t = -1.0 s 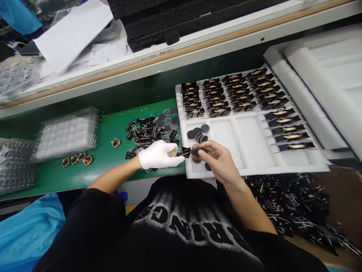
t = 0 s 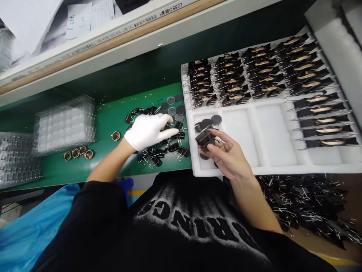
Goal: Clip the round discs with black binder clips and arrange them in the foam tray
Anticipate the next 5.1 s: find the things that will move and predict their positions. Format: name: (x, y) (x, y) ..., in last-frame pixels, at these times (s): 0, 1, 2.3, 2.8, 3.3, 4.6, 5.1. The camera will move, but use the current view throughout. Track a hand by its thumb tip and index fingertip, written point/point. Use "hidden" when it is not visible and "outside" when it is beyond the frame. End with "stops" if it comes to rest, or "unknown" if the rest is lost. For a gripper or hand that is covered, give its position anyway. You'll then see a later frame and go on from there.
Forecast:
gold watch case with dark disc: (208, 141) (199, 148) (206, 139) (202, 140) (204, 138) (233, 164) (348, 151)
black binder clip: (203, 137) (204, 152) (220, 144) (213, 149) (218, 146) (237, 173) hidden
black binder clip: hidden (195, 138) (208, 126) (200, 133) (191, 129) (224, 159) (326, 152)
left hand: (177, 132)/(171, 125) (186, 123)/(189, 132) (173, 102)/(205, 119) (186, 97)/(199, 123) (186, 96)/(187, 120) (242, 141)/(233, 154) (217, 155)/(225, 158)
right hand: (206, 146)/(206, 137) (189, 152)/(194, 145) (199, 142)/(215, 138) (194, 146)/(209, 143) (197, 141)/(217, 143) (257, 167)/(211, 158) outside/(333, 149)

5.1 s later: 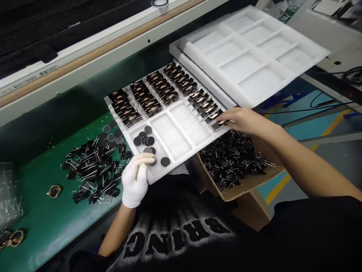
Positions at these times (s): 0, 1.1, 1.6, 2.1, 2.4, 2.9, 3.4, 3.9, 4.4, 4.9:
gold watch case: (54, 192) (54, 192) (54, 192) (54, 192) (57, 198) (92, 193) (118, 184) (122, 167) (102, 186) (105, 184)
dark round disc: (165, 162) (165, 162) (165, 162) (166, 167) (159, 163) (103, 182) (126, 178) (128, 162) (116, 181) (118, 180)
black binder clip: hidden hidden hidden hidden hidden hidden hidden (86, 154) (111, 173) (116, 169)
left hand: (143, 163)/(152, 162) (122, 169)/(131, 169) (91, 182)/(99, 173) (39, 217)/(29, 215) (70, 195)/(63, 190) (112, 188)/(103, 179) (123, 185)/(116, 163) (91, 158)/(85, 162) (108, 181)/(87, 186) (116, 179)/(95, 188)
right hand: (228, 120)/(217, 123) (227, 123)/(223, 124) (217, 127)/(221, 122) (167, 168)/(161, 168) (157, 167)/(161, 160) (120, 181)/(99, 193) (121, 182)/(124, 175) (124, 162)/(129, 161) (113, 184)/(115, 178) (117, 180)/(120, 172)

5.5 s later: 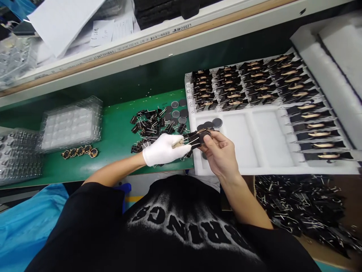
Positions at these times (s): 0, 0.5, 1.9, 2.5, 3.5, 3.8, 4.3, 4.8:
gold watch case: (206, 137) (207, 138) (209, 152) (243, 165) (277, 112) (274, 114) stops
dark round disc: (205, 137) (207, 138) (210, 154) (283, 169) hidden hidden hidden hidden
black binder clip: (195, 140) (206, 148) (218, 151) (266, 179) hidden hidden hidden hidden
black binder clip: hidden hidden (198, 153) (224, 161) (263, 114) (261, 117) stops
gold watch case: (93, 153) (93, 153) (93, 153) (93, 153) (93, 153) (93, 153) (93, 153) (114, 146)
gold watch case: (88, 149) (88, 149) (88, 149) (88, 149) (88, 149) (88, 149) (88, 149) (103, 148)
left hand: (191, 148)/(178, 153) (164, 116)/(157, 121) (190, 159)/(172, 158) (223, 145)/(201, 171) (184, 147)/(179, 162) (122, 131)/(124, 127) (67, 151)/(63, 152) (120, 147)/(111, 142)
right hand: (205, 135)/(206, 135) (206, 135)/(203, 136) (204, 155)/(201, 150) (247, 168)/(241, 155) (276, 112)/(271, 109) (234, 142)/(229, 134) (214, 146)/(207, 133) (215, 141)/(213, 133)

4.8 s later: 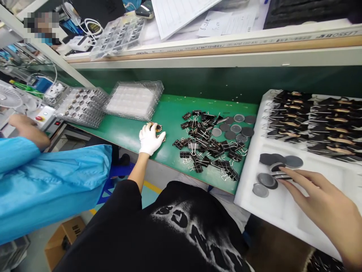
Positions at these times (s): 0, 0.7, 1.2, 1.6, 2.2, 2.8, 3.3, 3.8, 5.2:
gold watch case: (158, 128) (175, 135) (187, 136) (233, 155) (264, 177) (302, 178) (334, 190) (307, 181) (283, 182)
dark round disc: (282, 175) (297, 178) (251, 164) (235, 154) (259, 175) (282, 177) (312, 186) (292, 178) (265, 179)
black binder clip: hidden hidden hidden hidden hidden (278, 164) (269, 172) (269, 175) hidden
gold watch case: (150, 126) hidden hidden (167, 132) stops
left hand: (163, 132)/(157, 124) (173, 139)/(176, 132) (187, 129)/(188, 129) (229, 154)/(234, 149) (242, 149)/(240, 140) (269, 165)/(253, 160) (255, 177)/(234, 162) (257, 179)/(231, 172) (250, 159)/(229, 161)
right hand: (285, 179)/(285, 168) (293, 178)/(298, 174) (253, 168)/(255, 162) (229, 173)/(227, 161) (261, 176)/(257, 173) (280, 179)/(279, 170) (308, 188)/(303, 181) (293, 179)/(287, 172) (268, 179)/(262, 171)

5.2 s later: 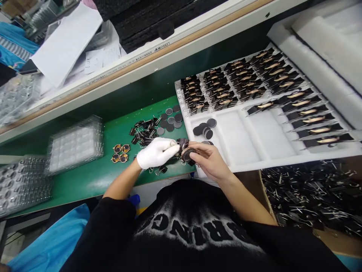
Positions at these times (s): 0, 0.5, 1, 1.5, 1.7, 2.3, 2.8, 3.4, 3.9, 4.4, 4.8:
gold watch case: (188, 154) (193, 162) (195, 148) (192, 159) (190, 161) (197, 160) (272, 108) (266, 108) (265, 112) (264, 116) (264, 116)
dark round disc: (188, 155) (194, 163) (196, 147) (193, 159) (191, 161) (197, 160) hidden hidden hidden hidden hidden
black binder clip: hidden (202, 162) (207, 145) (201, 154) (199, 157) (207, 168) hidden hidden hidden hidden (278, 112)
black binder clip: (182, 144) (184, 157) (181, 154) (184, 160) (182, 163) (187, 154) (257, 111) (255, 113) (253, 120) stops
gold watch case: (124, 158) (124, 158) (124, 158) (124, 158) (124, 158) (124, 158) (124, 158) (124, 158) (124, 159) (126, 159) (168, 157)
dark round disc: hidden hidden hidden hidden hidden hidden (206, 144) (206, 144) (202, 149) (187, 153) (171, 159)
left hand: (177, 146)/(168, 155) (184, 166)/(163, 164) (177, 158)/(162, 164) (177, 166)/(162, 171) (177, 170)/(162, 175) (191, 144)/(182, 156) (191, 149)/(196, 161) (157, 148)/(165, 153) (126, 162)/(119, 154) (132, 161)/(125, 156) (172, 160)/(167, 150)
right hand: (189, 154)/(186, 150) (190, 165)/(187, 164) (194, 149)/(192, 146) (191, 161)/(188, 156) (189, 164)/(186, 159) (209, 157)/(197, 141) (268, 112)/(258, 111) (267, 113)/(259, 112) (209, 161)/(202, 155) unknown

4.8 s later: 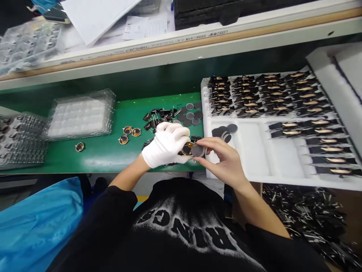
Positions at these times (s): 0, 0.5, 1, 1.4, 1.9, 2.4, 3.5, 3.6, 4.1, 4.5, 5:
gold watch case: (187, 149) (198, 151) (209, 151) (216, 151) (217, 151) (223, 152) (230, 151) (236, 142) (227, 143) (212, 143) (211, 153)
dark round disc: (198, 150) (200, 149) (210, 150) (218, 150) (220, 151) (226, 154) (234, 151) (238, 143) (229, 143) (214, 143) (212, 156)
black binder clip: hidden hidden hidden hidden (213, 138) (217, 144) (220, 150) (236, 133) (237, 139) (224, 137) (221, 151)
black binder clip: hidden hidden hidden hidden hidden hidden hidden hidden (186, 132) (207, 133) (205, 144)
left hand: (190, 153)/(187, 142) (201, 158)/(199, 141) (171, 130)/(168, 131) (174, 128)/(172, 131) (204, 140)/(188, 150) (217, 155)/(191, 152) (200, 145)/(186, 151) (192, 138)/(179, 140) (185, 128)/(175, 132) (197, 130)/(191, 143) (205, 152)/(182, 151)
right hand: (196, 157)/(195, 143) (199, 151)/(199, 143) (210, 151)/(209, 146) (217, 151)/(216, 148) (217, 153)/(216, 144) (221, 160)/(220, 152) (229, 152)/(224, 141) (237, 144)/(230, 134) (228, 143)/(226, 139) (214, 143)/(207, 138) (208, 158)/(204, 147)

